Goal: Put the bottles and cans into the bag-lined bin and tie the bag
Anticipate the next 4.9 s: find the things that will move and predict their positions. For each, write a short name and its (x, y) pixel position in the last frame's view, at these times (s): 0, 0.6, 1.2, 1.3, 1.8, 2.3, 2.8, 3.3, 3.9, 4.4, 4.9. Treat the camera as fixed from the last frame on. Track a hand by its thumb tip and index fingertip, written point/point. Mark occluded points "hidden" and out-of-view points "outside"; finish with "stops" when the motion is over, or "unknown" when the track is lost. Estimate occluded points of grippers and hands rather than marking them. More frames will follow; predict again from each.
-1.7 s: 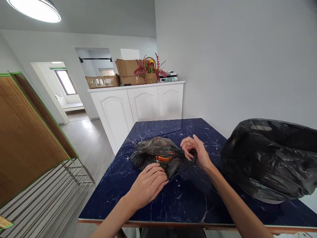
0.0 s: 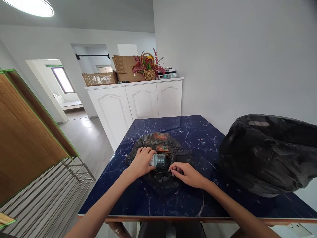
clear bottle with teal cap: (158, 161) (110, 127) (113, 142) stops
orange soda can: (162, 148) (162, 148) (162, 148) (162, 148) (162, 148) (162, 148) (170, 150) (169, 152) (111, 162) (105, 164) (107, 161)
left hand: (154, 167)/(157, 155) (120, 132)/(113, 119) (122, 150)/(128, 149) (123, 150)/(129, 149) (125, 153)/(133, 149) (154, 166)/(156, 164) (166, 157)/(164, 149) (163, 160)/(162, 147) (111, 163)/(104, 157) (110, 158)/(102, 156) (113, 155)/(106, 145)
right hand: (172, 170)/(169, 173) (172, 172)/(170, 174) (172, 172)/(170, 175) (172, 172)/(170, 175) (172, 172)/(170, 176) (173, 170)/(166, 166) (179, 161)/(177, 158) (180, 161)/(179, 158) (180, 163)/(179, 161) (180, 164)/(179, 162) (180, 163)/(178, 158)

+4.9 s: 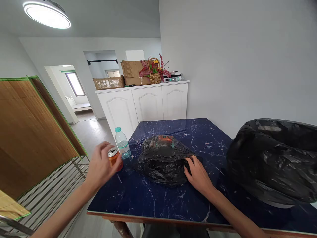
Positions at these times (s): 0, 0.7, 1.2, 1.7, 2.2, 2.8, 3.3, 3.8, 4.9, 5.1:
small black plastic bag: (164, 161) (170, 160) (166, 159) (168, 164) (162, 163) (163, 163) (163, 163) (171, 158) (169, 155) (170, 155)
clear bottle with teal cap: hidden hidden hidden (163, 147) (97, 167) (104, 163) (108, 157) stops
orange soda can: (166, 139) (166, 139) (166, 139) (166, 139) (166, 139) (166, 139) (166, 139) (166, 139) (165, 131) (150, 149)
left hand: (121, 154)/(115, 145) (164, 154)/(167, 146) (163, 151)/(164, 142) (167, 154)/(165, 140) (100, 165)/(95, 158) (108, 159)/(101, 156) (121, 168)/(114, 161) (167, 151)/(169, 145) (171, 130)/(167, 124) (157, 158)/(152, 138)
right hand: (185, 166)/(183, 160) (187, 166)/(181, 151) (185, 164)/(179, 151) (185, 163)/(184, 153) (184, 164)/(184, 154) (184, 165)/(185, 156) (184, 164)/(184, 154) (189, 162)/(188, 146) (185, 161)/(187, 150) (185, 163)/(187, 152)

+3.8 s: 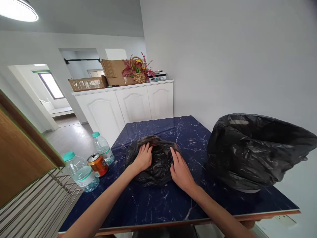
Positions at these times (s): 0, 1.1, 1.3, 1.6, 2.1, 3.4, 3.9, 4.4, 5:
small black plastic bag: (155, 161) (154, 158) (155, 158) (151, 159) (151, 160) (155, 160) (157, 172) (159, 184) (155, 182)
orange soda can: (150, 139) (143, 135) (125, 156) (90, 201) (86, 208) (79, 198) stops
left hand: (151, 154)/(154, 147) (147, 135)/(146, 127) (130, 166)/(128, 144) (90, 205)/(96, 187) (84, 204)/(96, 199) (137, 153)/(140, 149) (127, 162)/(125, 156) (127, 158)/(127, 163) (137, 183)/(139, 165)
right hand: (173, 163)/(171, 147) (169, 163)/(172, 151) (169, 164)/(172, 153) (169, 165)/(172, 155) (170, 166)/(173, 156) (162, 167)/(152, 163) unknown

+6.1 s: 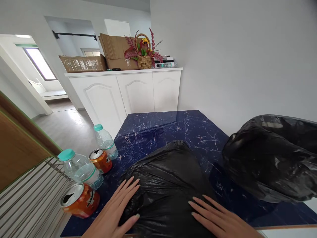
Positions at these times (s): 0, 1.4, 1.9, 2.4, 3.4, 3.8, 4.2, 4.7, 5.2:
small black plastic bag: (166, 188) (168, 178) (170, 195) (188, 199) (189, 185) (193, 201) (185, 194) (180, 185) (181, 186)
right hand: outside/(190, 219) (179, 168)/(173, 155) (167, 234)/(158, 191) (180, 182)/(167, 184) (195, 209)/(184, 194) (203, 197)/(203, 175) (181, 192)/(175, 175) (183, 193)/(176, 175) (185, 191)/(178, 174)

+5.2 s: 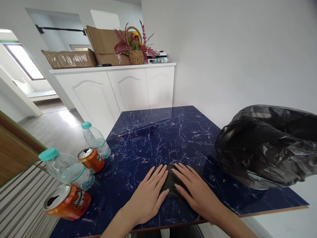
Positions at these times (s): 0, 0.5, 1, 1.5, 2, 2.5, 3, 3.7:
small black plastic bag: (171, 181) (175, 187) (187, 185) (191, 144) (210, 123) (214, 123) (211, 125) (206, 128)
left hand: (167, 193)/(172, 173) (163, 193)/(166, 174) (187, 177)/(183, 175) (192, 139)/(187, 139) (213, 120)/(211, 115) (209, 137)/(211, 130) (204, 137)/(207, 131) (182, 177)/(185, 159)
right hand: (178, 186)/(171, 170) (189, 176)/(192, 178) (199, 173)/(196, 167) (210, 181)/(203, 172) (209, 176)/(202, 169) (210, 176)/(203, 170) (210, 176)/(202, 169) (205, 177)/(201, 177)

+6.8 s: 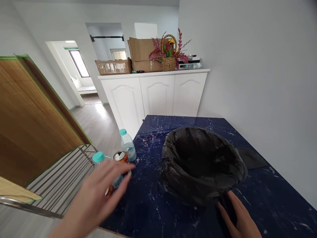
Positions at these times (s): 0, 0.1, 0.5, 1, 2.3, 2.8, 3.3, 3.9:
clear bottle with teal cap: (128, 145) (128, 145) (131, 146) (212, 118) (212, 175) (212, 175) (212, 175) hidden
clear bottle with teal cap: (106, 167) (106, 167) (106, 167) (106, 167) (106, 167) (134, 156) (178, 137) (212, 164)
bin lined with black bag: (212, 169) (203, 167) stops
left hand: (128, 179)/(135, 168) (126, 152)/(126, 140) (131, 135)/(131, 130) (184, 103)/(168, 81) (121, 148)/(119, 139) unknown

